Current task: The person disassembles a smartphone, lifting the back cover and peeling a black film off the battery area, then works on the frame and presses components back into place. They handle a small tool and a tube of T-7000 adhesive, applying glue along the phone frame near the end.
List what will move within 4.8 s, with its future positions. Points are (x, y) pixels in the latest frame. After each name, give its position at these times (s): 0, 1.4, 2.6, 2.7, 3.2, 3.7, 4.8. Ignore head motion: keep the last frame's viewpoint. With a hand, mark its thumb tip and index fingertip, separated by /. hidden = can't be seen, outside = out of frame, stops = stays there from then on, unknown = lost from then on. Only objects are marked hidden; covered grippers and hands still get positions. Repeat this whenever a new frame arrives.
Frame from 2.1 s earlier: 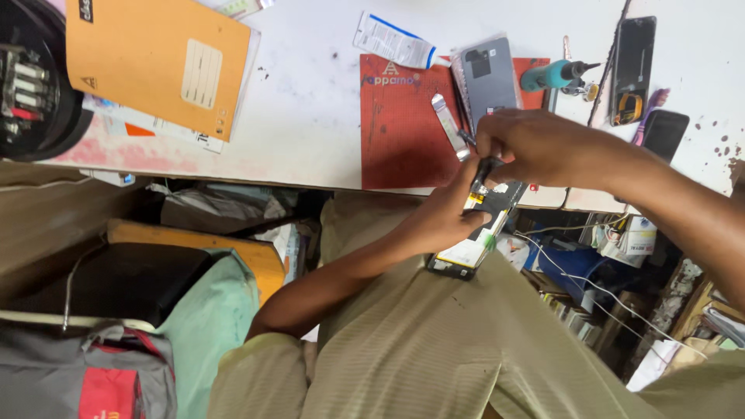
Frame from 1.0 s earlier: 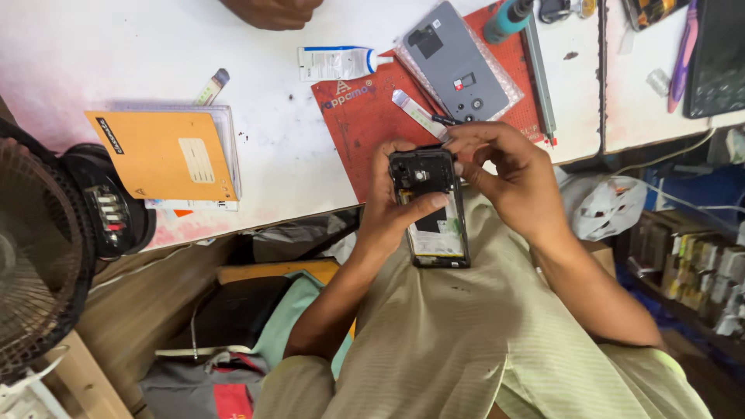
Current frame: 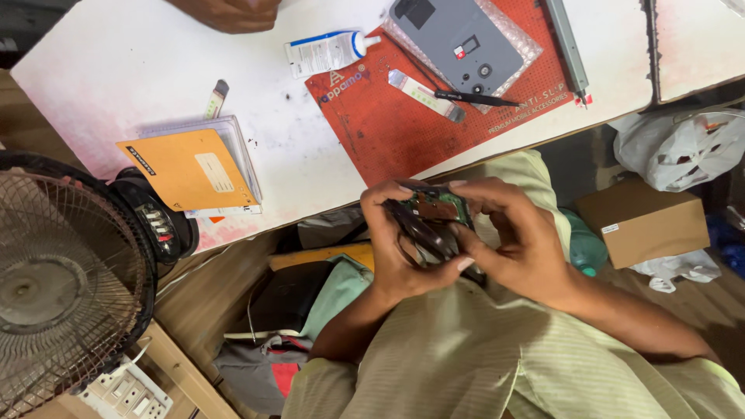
opened black smartphone: (435, 229) (430, 258) (430, 236) (431, 230) (437, 221) (440, 212) (463, 198)
left hand: (463, 261)/(405, 193) (462, 298)/(395, 237) (460, 271)/(394, 209) (466, 254)/(399, 198) (437, 201)/(411, 162) (415, 161)/(424, 143) (442, 171)/(449, 145)
right hand: (460, 234)/(464, 186) (459, 270)/(453, 237) (454, 244)/(438, 195) (475, 218)/(445, 185) (477, 183)/(475, 158) (491, 150)/(485, 138) (513, 146)/(498, 130)

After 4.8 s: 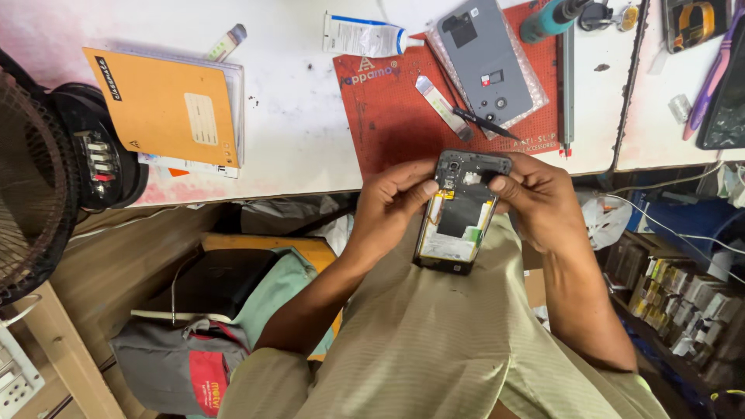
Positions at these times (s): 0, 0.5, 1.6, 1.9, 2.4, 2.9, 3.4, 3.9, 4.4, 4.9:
opened black smartphone: (461, 212) (450, 195) (427, 124) (397, 138) (370, 112) (367, 119) (338, 129) stops
blue and white T-7000 glue tube: (365, 37) (365, 37) (365, 37) (365, 37) (361, 25) (436, 40) (485, 140) (515, 187) (540, 154) (542, 106)
left hand: (433, 186)/(443, 164) (422, 204)/(418, 161) (428, 194)/(403, 104) (413, 202)/(377, 132) (405, 163)/(361, 103) (414, 159)/(376, 116) (446, 179)/(439, 158) (440, 172)/(441, 223) (417, 180)/(422, 192) (439, 115)/(437, 95)
right hand: (495, 180)/(484, 163) (486, 206)/(473, 182) (476, 184)/(468, 151) (446, 191)/(440, 155) (406, 58)/(396, 21) (444, 80)/(430, 46) (483, 168)/(480, 128) (497, 195)/(498, 165) (544, 155)/(535, 137) (516, 115)/(531, 94)

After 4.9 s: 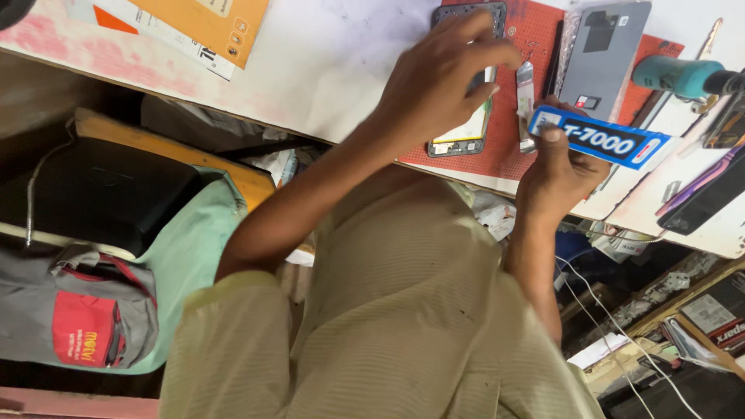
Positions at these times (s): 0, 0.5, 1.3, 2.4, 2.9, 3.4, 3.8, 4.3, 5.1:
opened black smartphone: (464, 84) (464, 84) (464, 84) (477, 85) (468, 85) (475, 86) (480, 92) stops
blue and white T-7000 glue tube: (597, 137) (552, 177) (554, 173) (569, 186) (545, 178) (554, 122) (555, 123) (553, 146) (538, 180)
left hand: (489, 94)/(503, 72) (507, 103)/(500, 101) (521, 99)/(521, 102) (450, 136)/(462, 118) (449, 132)/(468, 108) (468, 135)/(485, 107) (470, 137)/(481, 111) stops
right hand: (550, 128)/(568, 112) (517, 153)/(537, 141) (529, 146)/(548, 139) (543, 165)/(545, 160) (513, 152)/(528, 142) (524, 100)/(538, 87) (528, 101)/(544, 88) (530, 123)/(544, 113) (516, 153)/(528, 143)

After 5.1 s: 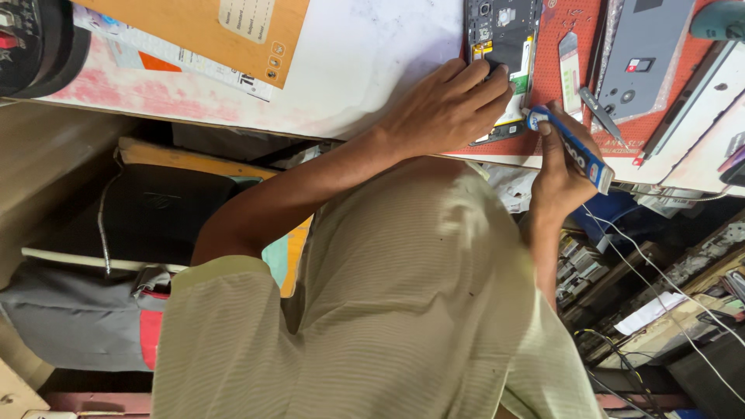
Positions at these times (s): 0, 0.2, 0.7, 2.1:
blue and white T-7000 glue tube: (570, 148) (573, 155) (596, 153) (540, 107)
left hand: (490, 115)/(498, 86) (489, 114)/(498, 87) (502, 102)/(506, 86) (490, 71)/(495, 43)
right hand: (544, 122)/(557, 110) (548, 130)/(561, 120) (560, 134)/(568, 123) (514, 140)/(516, 122)

